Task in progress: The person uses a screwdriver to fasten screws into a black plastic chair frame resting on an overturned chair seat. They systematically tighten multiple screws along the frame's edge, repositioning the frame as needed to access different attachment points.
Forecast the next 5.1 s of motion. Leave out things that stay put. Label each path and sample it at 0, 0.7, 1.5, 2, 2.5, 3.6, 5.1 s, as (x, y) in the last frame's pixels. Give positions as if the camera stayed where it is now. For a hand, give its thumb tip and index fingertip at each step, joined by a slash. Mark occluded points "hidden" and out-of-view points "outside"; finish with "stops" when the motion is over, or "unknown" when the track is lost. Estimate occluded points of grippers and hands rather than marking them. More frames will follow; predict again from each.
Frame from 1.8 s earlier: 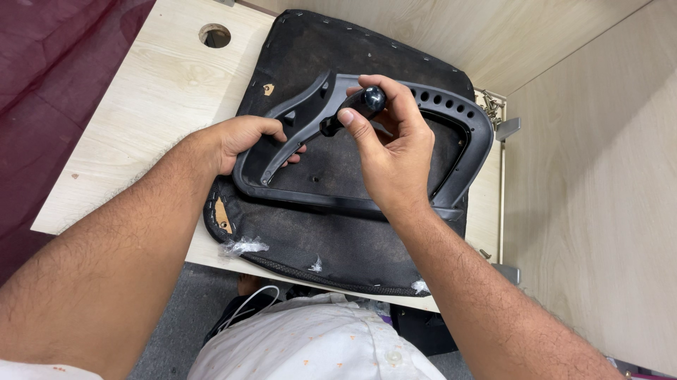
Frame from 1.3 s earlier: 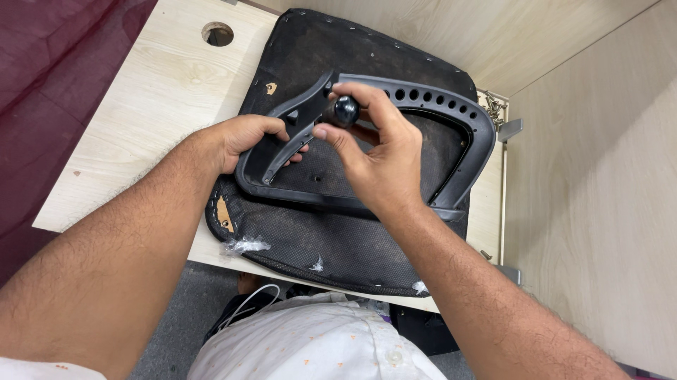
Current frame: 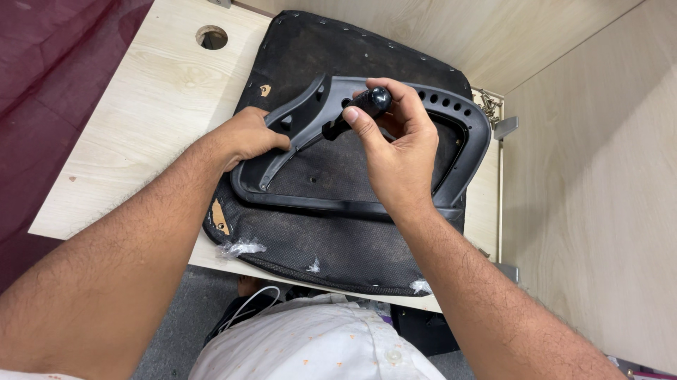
black-handled screwdriver: (345, 119) (346, 121) (346, 120) (351, 118) (363, 117) (380, 144) (389, 147)
black plastic armrest frame: (425, 97) (428, 99) (429, 99) (435, 99) (374, 92) (404, 95) (405, 93)
left hand: (286, 146)/(280, 137) (285, 147)/(277, 137) (295, 154)/(285, 135) (290, 152)/(297, 126) (293, 157)/(293, 149) (298, 160)/(289, 149) (303, 144)/(299, 144)
right hand: (350, 111)/(366, 89) (355, 107)/(369, 87) (357, 105)/(372, 87) (367, 99)/(379, 83) (384, 100)/(398, 84) (396, 133)/(409, 118) (411, 137)/(424, 124)

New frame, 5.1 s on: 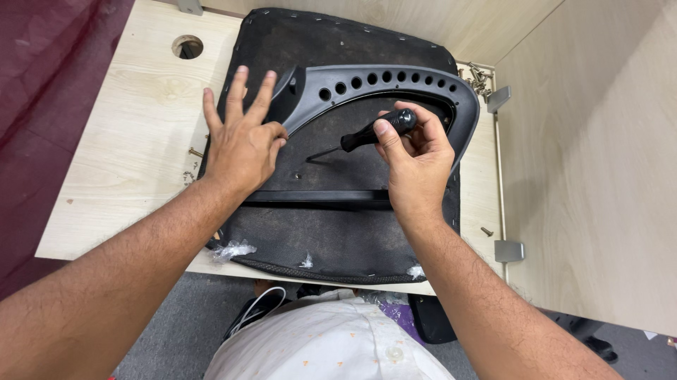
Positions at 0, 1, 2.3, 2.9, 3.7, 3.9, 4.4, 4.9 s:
black-handled screwdriver: (362, 137) (361, 140) (361, 140) (356, 140) (311, 116) (307, 118) (303, 120) (295, 116)
left hand: (283, 145)/(280, 145) (288, 158)/(284, 152) (280, 147)/(276, 144) (280, 147)/(274, 146) (277, 154)/(276, 144) stops
right hand: (381, 124)/(394, 109) (379, 127)/(391, 112) (379, 127)/(391, 111) (373, 126)/(385, 109) (315, 113)/(329, 81) (311, 113)/(325, 80) (304, 121)/(318, 85) (283, 120)/(294, 75)

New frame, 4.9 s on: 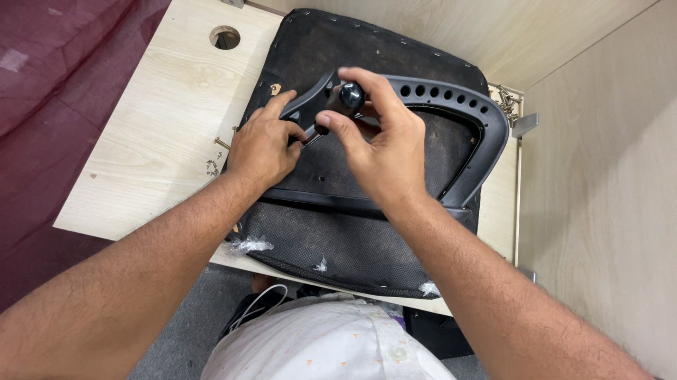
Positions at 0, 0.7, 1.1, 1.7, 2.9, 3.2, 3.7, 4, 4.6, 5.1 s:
black-handled screwdriver: (333, 114) (314, 104) (319, 107) (327, 102) (309, 112) (302, 104) (319, 109) (325, 109) (326, 112) (310, 112)
black plastic armrest frame: (413, 92) (413, 92) (425, 93) (437, 89) (401, 78) (401, 79) (413, 79) (425, 81) (424, 82) (410, 80)
left hand: (297, 149)/(299, 143) (295, 128)/(296, 131) (293, 128)/(292, 127) (298, 127)/(304, 140) (298, 133)/(300, 141) (299, 134)/(298, 139) (297, 135)/(296, 139) (296, 136)/(293, 136) (295, 136)/(295, 139) (296, 136)/(297, 141)
right hand: (321, 117)/(339, 74) (311, 83)/(294, 22) (321, 80)/(306, 38) (338, 75)/(323, 30) (305, 80)/(298, 22) (285, 60)/(274, 5) (313, 78)/(326, 52) (336, 70)/(341, 65) (335, 80)/(341, 79) (293, 93)/(271, 46)

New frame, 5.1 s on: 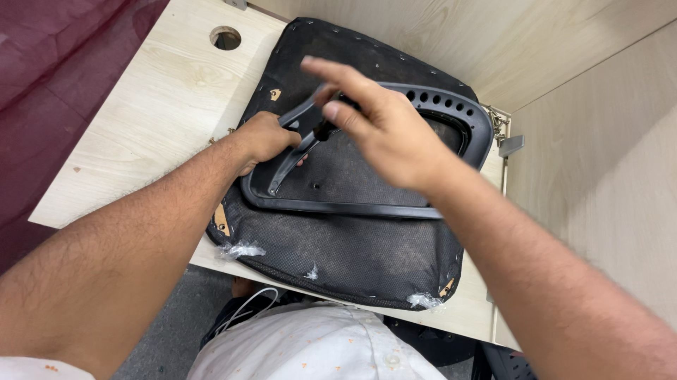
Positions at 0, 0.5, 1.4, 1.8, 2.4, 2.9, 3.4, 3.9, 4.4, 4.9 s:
black-handled screwdriver: (326, 126) (324, 121) (338, 121) (316, 123) (312, 119) (307, 93) (326, 115) (308, 117) (333, 119) (407, 164)
black plastic armrest frame: (417, 97) (417, 97) (430, 99) (414, 94) (413, 99) (403, 97) (415, 92) (396, 94) (437, 100) (400, 98)
right hand: (311, 106)/(292, 57) (311, 81)/(311, 38) (354, 93)/(364, 90) (308, 94)/(300, 58) (309, 81)/(312, 75) (285, 84)/(287, 63) (329, 109)/(342, 85) (288, 103)/(298, 89) (335, 100)/(349, 90) (433, 151)/(439, 144)

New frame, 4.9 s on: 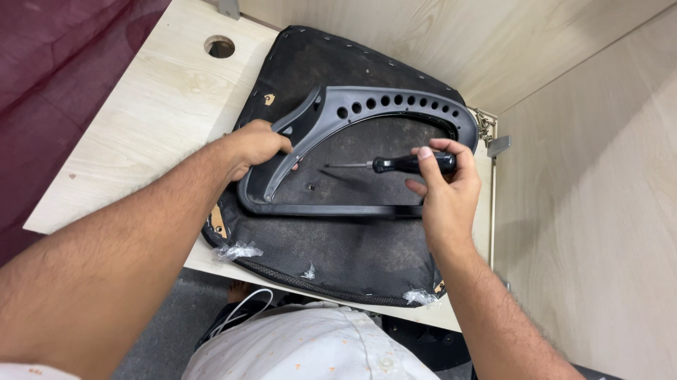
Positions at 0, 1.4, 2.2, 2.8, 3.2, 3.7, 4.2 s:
black-handled screwdriver: (400, 165) (459, 188) (441, 169) (446, 176) (445, 174) (459, 166) (477, 171)
black plastic armrest frame: (392, 101) (325, 111) (281, 125) (292, 121) (289, 128) (292, 126) (295, 125)
left hand: (291, 150)/(295, 155) (320, 134)/(299, 130) (308, 162)/(301, 156) (323, 170)/(304, 167) (262, 161)/(248, 160) (177, 175)/(179, 171) (195, 169)/(190, 167)
right hand: (425, 151)/(430, 144) (432, 191)/(467, 178) (426, 179)/(438, 146) (430, 186)/(441, 157) (429, 185)/(440, 156) (430, 162)/(453, 142) (442, 156)/(462, 135)

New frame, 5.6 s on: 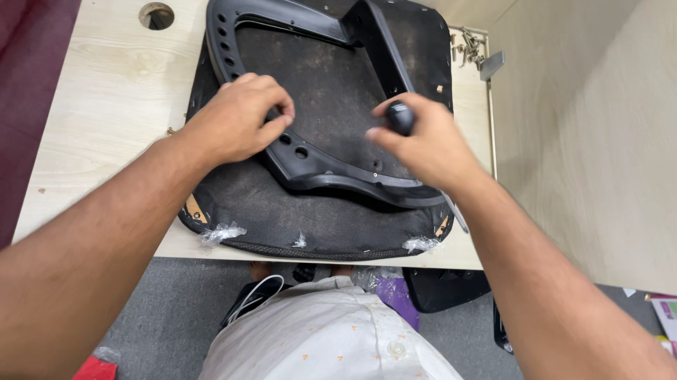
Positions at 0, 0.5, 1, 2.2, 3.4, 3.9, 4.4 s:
black-handled screwdriver: (402, 120) (344, 140) (343, 143) (343, 146) (459, 97) (448, 87) (392, 84)
black plastic armrest frame: (233, 70) (251, 90) (252, 89) (247, 83) (269, 154) stops
small metal screw: hidden hidden hidden (316, 148) (329, 155) stops
left hand: (287, 121)/(284, 118) (317, 141)/(310, 138) (313, 145)/(311, 140) (309, 147)/(312, 146) (328, 152)/(329, 155) (327, 150)/(324, 156) (328, 148)/(321, 157)
right hand: (375, 138)/(381, 124) (337, 165)/(343, 147) (335, 164)/(340, 144) (335, 166)/(338, 146) (466, 38)/(452, 33) (476, 20)/(468, 15) (403, 51)/(416, 22)

